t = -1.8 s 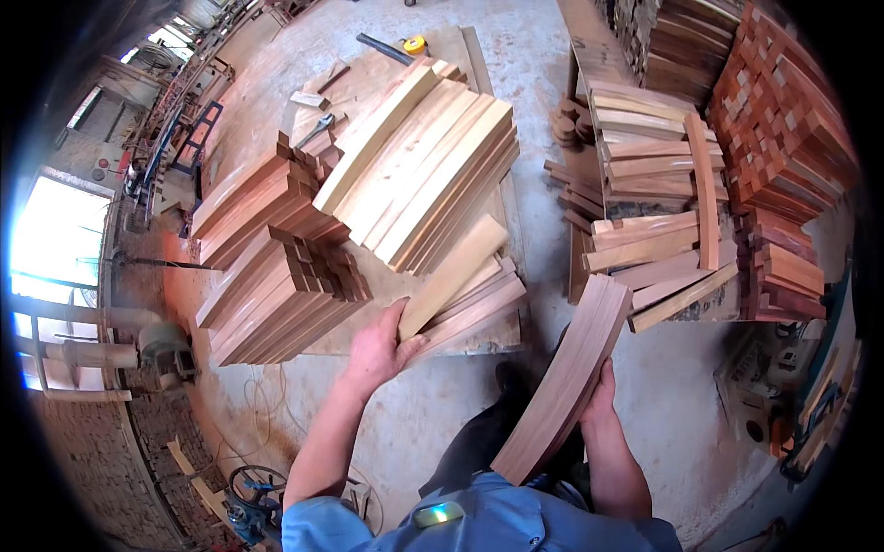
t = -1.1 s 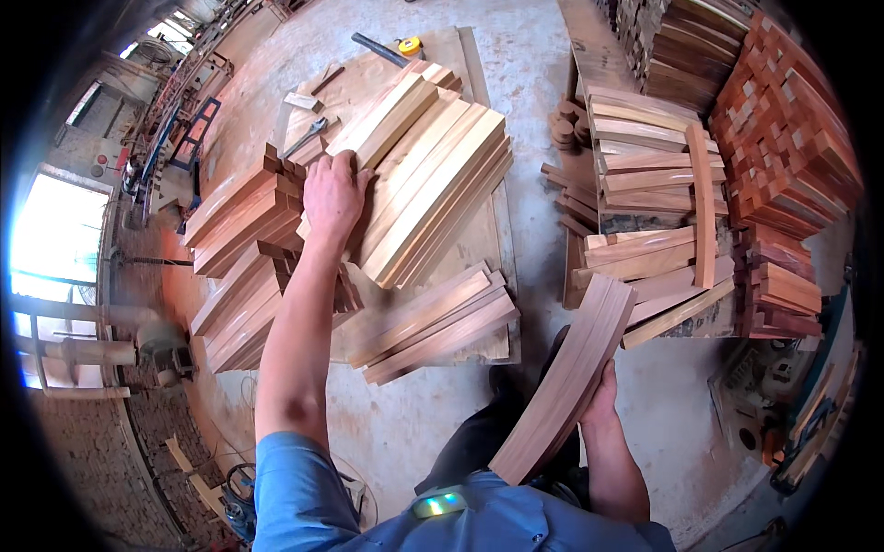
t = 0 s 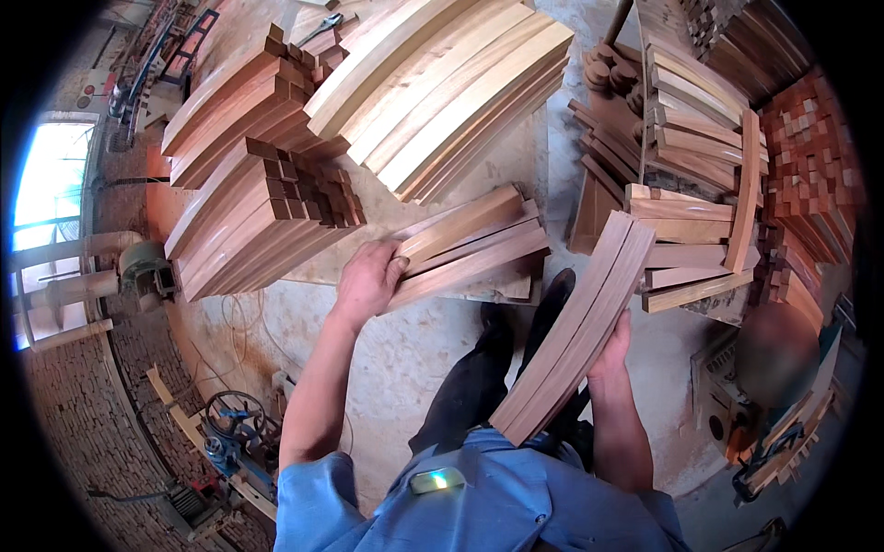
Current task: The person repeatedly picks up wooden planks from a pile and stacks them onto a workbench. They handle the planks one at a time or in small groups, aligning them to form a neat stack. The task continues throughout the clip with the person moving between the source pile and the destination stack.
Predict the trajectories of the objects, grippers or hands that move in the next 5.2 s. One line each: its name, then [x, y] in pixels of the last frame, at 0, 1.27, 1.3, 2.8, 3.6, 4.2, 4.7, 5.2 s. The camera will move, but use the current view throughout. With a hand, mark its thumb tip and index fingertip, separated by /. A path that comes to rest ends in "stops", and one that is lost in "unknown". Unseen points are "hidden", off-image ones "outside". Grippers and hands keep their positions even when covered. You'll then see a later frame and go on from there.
bundle of pinkish curved planks: [583, 331] [555, 274] [555, 274] [431, 306] [452, 251] [460, 237] [447, 248] [447, 248]
pinkish brown plank: [463, 248] [548, 236] [549, 235] [432, 262] [479, 230] [480, 227] [504, 242] [504, 242]
orange-red curved plank: [747, 190] [747, 190] [747, 190] [747, 190] [747, 190] [747, 190] [740, 172] [742, 217]
left hand: [405, 262]/[397, 247] [527, 278]/[514, 245] [529, 277]/[515, 245] [425, 334]/[415, 251] [449, 281]/[447, 211] [442, 276]/[421, 213] [613, 277]/[625, 240] [638, 230]/[644, 194]
right hand: [630, 309]/[593, 287] [580, 252]/[544, 236] [580, 252]/[544, 236] [438, 296]/[425, 303] [462, 257]/[459, 279] [546, 280]/[544, 277] [719, 223]/[741, 216] [728, 254]/[726, 243]

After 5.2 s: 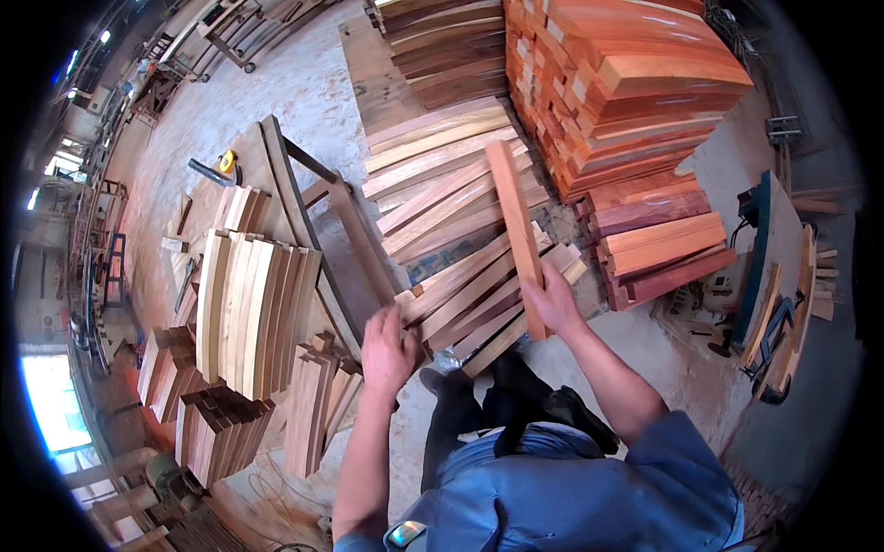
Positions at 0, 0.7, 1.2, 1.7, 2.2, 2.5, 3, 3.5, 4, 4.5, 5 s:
orange-red curved plank: [518, 237] [537, 290] [502, 245] [412, 259] [488, 267] [512, 274] [534, 299] [537, 298] [514, 281] [521, 276] [523, 292]
tan wooden plank: [467, 297] [461, 226] [446, 276] [377, 289] [213, 299] [216, 299] [216, 299] [216, 299] [216, 299] hidden hidden
cream wooden plank: hidden hidden hidden hidden [429, 164] [429, 164] [444, 154] [407, 165] [258, 259] [227, 294] [227, 294]
left hand: [409, 334]/[397, 306] [408, 278]/[407, 283] [403, 376]/[437, 367] [381, 369]/[375, 348] [227, 335]/[213, 323] [223, 334]/[210, 321] [394, 197]/[387, 173] [380, 202]/[386, 208] [258, 321]/[248, 318] [233, 348]/[213, 337] [358, 210]/[349, 183]
right hand: [523, 281]/[525, 267] [530, 329]/[531, 327] [497, 288]/[477, 269] [409, 340]/[390, 303] [485, 320]/[488, 308] [507, 323]/[508, 315] [527, 347]/[531, 338] [535, 346]/[538, 337] [518, 326]/[518, 317] [523, 321]/[523, 310] [521, 340]/[525, 332]

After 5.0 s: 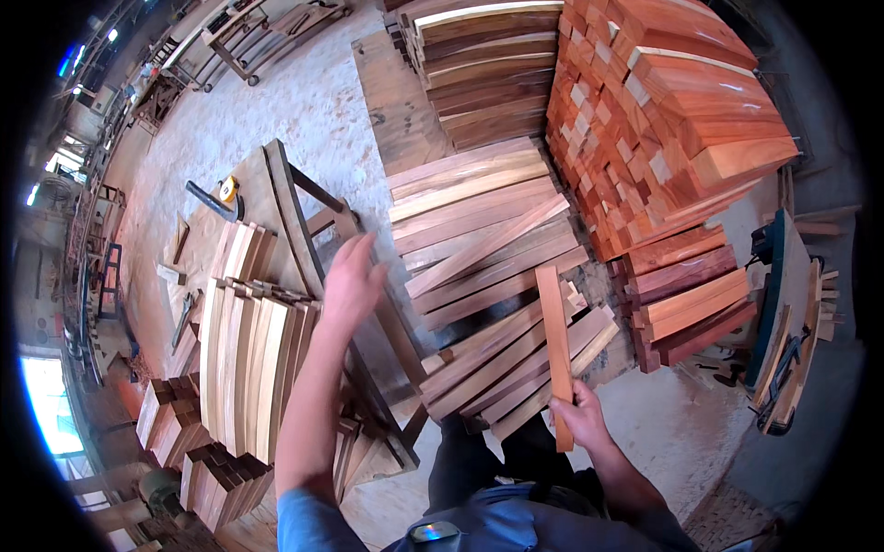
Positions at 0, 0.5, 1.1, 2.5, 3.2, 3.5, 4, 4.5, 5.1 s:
orange-red curved plank: [557, 356] [560, 371] [559, 346] [526, 350] [400, 419] [372, 422] [407, 407] [538, 364] [540, 356]
pale streaked plank: [468, 189] [474, 182] [387, 268] [249, 365] [246, 359] [246, 359] hidden hidden hidden
left hand: [381, 267]/[370, 235] [422, 200]/[420, 191] [367, 366]/[354, 351] [260, 430]/[223, 430] [214, 340]/[216, 346] [218, 343]/[219, 351] [235, 328]/[221, 307] [395, 200]/[389, 205] [392, 204]/[388, 207]
right hand: [551, 402]/[554, 392] [556, 425]/[562, 413] [560, 394]/[562, 385] [534, 392]/[532, 386] [428, 454]/[431, 438] [395, 456]/[404, 444] [436, 448]/[446, 433] [560, 418]/[564, 403] [565, 410]/[567, 395]

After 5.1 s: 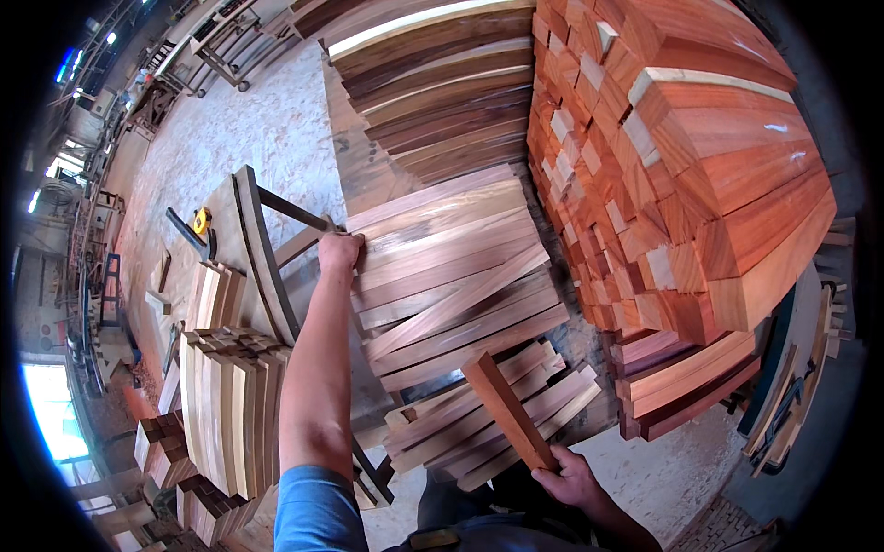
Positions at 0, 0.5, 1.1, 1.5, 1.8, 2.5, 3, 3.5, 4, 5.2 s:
orange-red curved plank: [511, 414] [512, 407] [514, 403] [513, 403] [533, 404] [489, 388] [427, 428] [394, 454] [402, 445] [510, 420]
light pink curved plank: [430, 196] [433, 194] [411, 198] [341, 212] [234, 265] [325, 448] [356, 489] [359, 485] [372, 479] hidden
left hand: [360, 241]/[356, 244] [358, 226]/[356, 210] [327, 228]/[334, 214] [279, 235]/[277, 212] [164, 265]/[180, 256] [285, 514]/[302, 507] [333, 544]/[337, 535] [331, 524]/[332, 515] [339, 516]/[342, 510] [357, 373]/[343, 352]
right hand: [532, 473]/[537, 454] [531, 465]/[535, 445] [533, 460]/[536, 443] [532, 453]/[533, 436] [543, 449]/[540, 438] [490, 450]/[491, 430] [437, 469]/[439, 453] [404, 481]/[408, 473] [410, 471]/[414, 466] [512, 456]/[511, 440]

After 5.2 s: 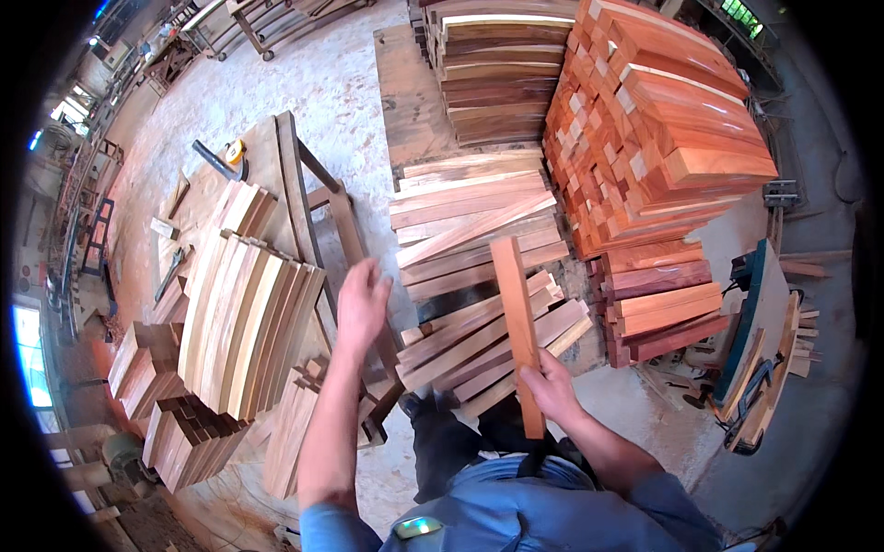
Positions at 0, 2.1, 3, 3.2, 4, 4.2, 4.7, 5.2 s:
orange-red curved plank: [519, 335] [515, 324] [510, 335] [501, 340] [535, 336] stops
yellowish curved plank: [472, 163] [400, 330] [235, 321] [235, 321] hidden hidden hidden hidden
pale grained plank: hidden hidden hidden hidden [469, 191] [469, 191] [480, 185] [440, 183]
light tan plank: hidden hidden hidden hidden [468, 180] [468, 180] [483, 174] [433, 173]
left hand: [387, 281]/[375, 261] [415, 388]/[418, 385] [244, 383]/[224, 366] [253, 360]/[231, 338] [404, 201]/[392, 192] [401, 199]/[390, 189] [428, 199]/[431, 169] [388, 208]/[376, 192]
right hand: [521, 369]/[519, 357] [519, 350]/[517, 353] [514, 363]/[510, 357] [507, 372]/[505, 359] [540, 387]/[544, 372] [538, 382]/[541, 364] [537, 381]/[540, 364] [531, 374]/[531, 361]

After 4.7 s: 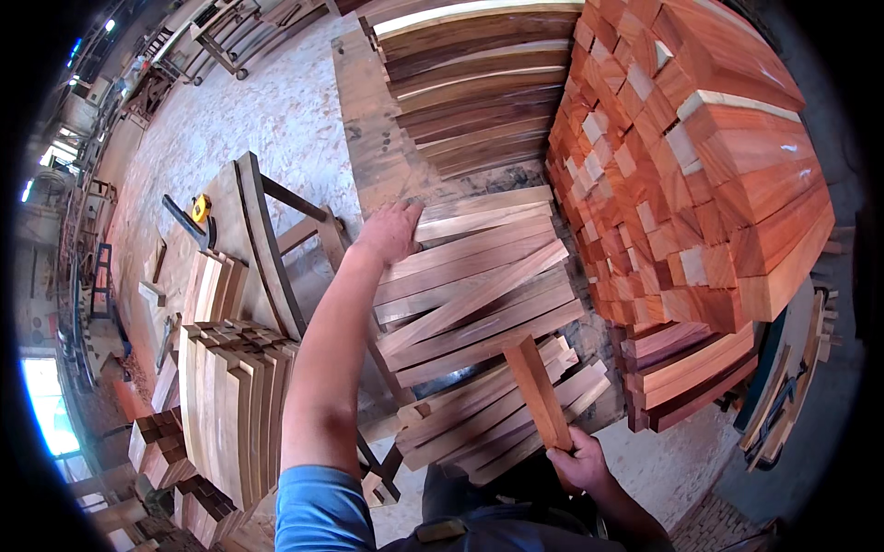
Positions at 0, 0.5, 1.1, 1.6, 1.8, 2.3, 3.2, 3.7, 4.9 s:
orange-red curved plank: [540, 400] [539, 402] [479, 381] [456, 433] [458, 442] [473, 445] [518, 430] [543, 415] [548, 404]
pale grained plank: [477, 218] [423, 240] [424, 371] [353, 440] [289, 451] [187, 380] [192, 411] stops
light tan plank: [479, 203] [414, 226] [449, 373] [442, 420] [448, 422] [466, 419] [496, 425] [514, 422] [520, 416]
greyish brown plank: hidden hidden hidden hidden hidden hidden [470, 342] [494, 326] [401, 345]
left hand: [415, 246]/[416, 208] [360, 288]/[347, 261] [426, 470]/[385, 434] [336, 498]/[352, 479] [284, 506]/[305, 495] [194, 438]/[180, 424] [307, 418]/[292, 389] [419, 354]/[417, 329] [300, 385]/[317, 376]
right hand: [547, 452]/[551, 432] [541, 446]/[542, 430] [458, 400]/[449, 378] [444, 436]/[416, 423] [449, 436]/[418, 424] [466, 440]/[440, 426] [505, 437]/[487, 422] [522, 431]/[512, 412] [526, 431]/[523, 404]

